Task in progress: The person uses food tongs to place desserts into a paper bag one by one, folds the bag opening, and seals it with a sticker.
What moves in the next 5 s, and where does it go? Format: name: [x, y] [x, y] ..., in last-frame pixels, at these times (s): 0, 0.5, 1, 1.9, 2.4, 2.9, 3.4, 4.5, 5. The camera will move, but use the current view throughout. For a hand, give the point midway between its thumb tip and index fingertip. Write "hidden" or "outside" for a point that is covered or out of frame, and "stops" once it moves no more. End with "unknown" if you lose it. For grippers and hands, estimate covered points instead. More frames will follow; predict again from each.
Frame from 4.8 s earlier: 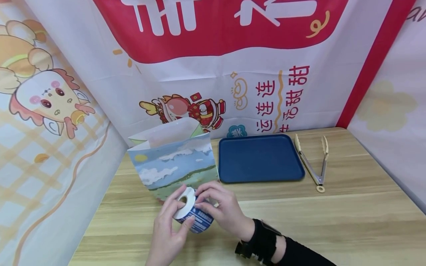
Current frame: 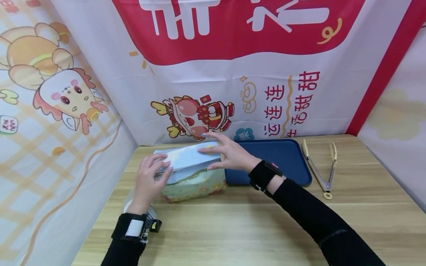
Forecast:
blue rectangular sticker: [201, 134] [204, 130] [193, 169] [192, 165] [191, 165] [190, 165] hidden [189, 166] [189, 165]
right hand: [201, 161] [200, 135] [184, 156] [188, 156] [187, 155] [183, 152] [183, 152] [182, 155] [181, 155]

